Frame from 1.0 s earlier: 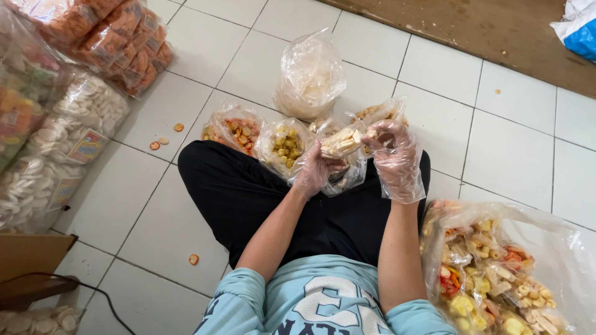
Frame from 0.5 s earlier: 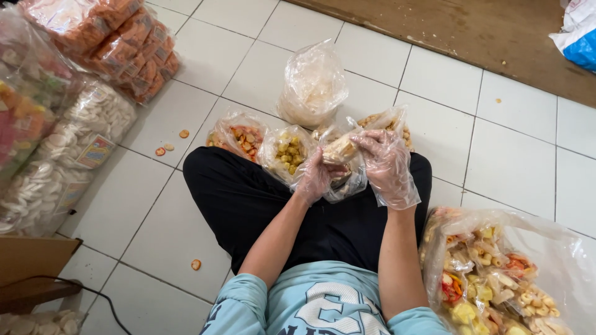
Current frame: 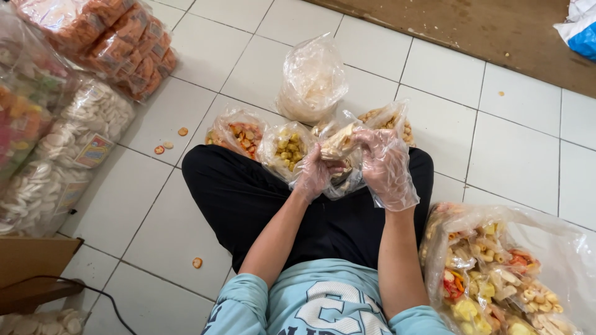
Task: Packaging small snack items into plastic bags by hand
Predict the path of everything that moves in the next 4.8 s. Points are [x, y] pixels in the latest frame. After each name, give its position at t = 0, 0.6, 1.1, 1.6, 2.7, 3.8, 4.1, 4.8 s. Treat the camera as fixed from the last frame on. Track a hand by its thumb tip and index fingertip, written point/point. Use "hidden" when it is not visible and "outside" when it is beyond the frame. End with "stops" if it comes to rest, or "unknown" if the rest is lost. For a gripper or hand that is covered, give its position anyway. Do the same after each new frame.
white snack stick pieces: hidden hidden hidden hidden hidden [358, 131] [341, 141] [339, 152]
left hand: [317, 141]/[336, 145] [318, 138]/[338, 143] [310, 136]/[332, 138] [310, 135]/[331, 138] [310, 136]/[330, 138] [307, 134]/[327, 139] [309, 137]/[326, 139] [314, 137]/[333, 139]
right hand: [361, 143]/[354, 134] [375, 135]/[370, 128] [323, 154]/[328, 156] [325, 165]/[332, 169] [333, 155]/[337, 159] [355, 134]/[364, 136] [340, 146]/[343, 145] [342, 151]/[347, 152]

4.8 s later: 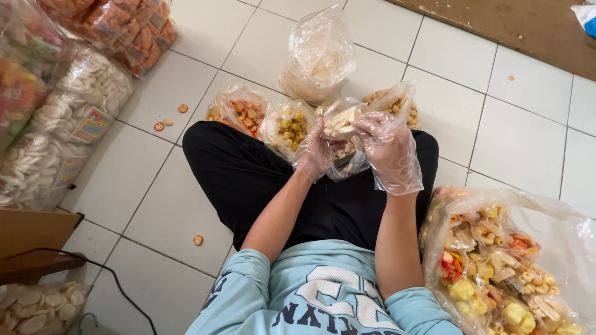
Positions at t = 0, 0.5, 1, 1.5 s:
small clear bag of white snack sticks: [341, 123] [342, 120] [348, 118] [357, 134]
left hand: [320, 116]/[339, 119] [321, 116]/[342, 123] [322, 114]/[348, 129] [331, 110]/[338, 119]
right hand: [352, 128]/[356, 130] [359, 122]/[363, 114] [364, 120]/[371, 119] [366, 124]/[378, 118]

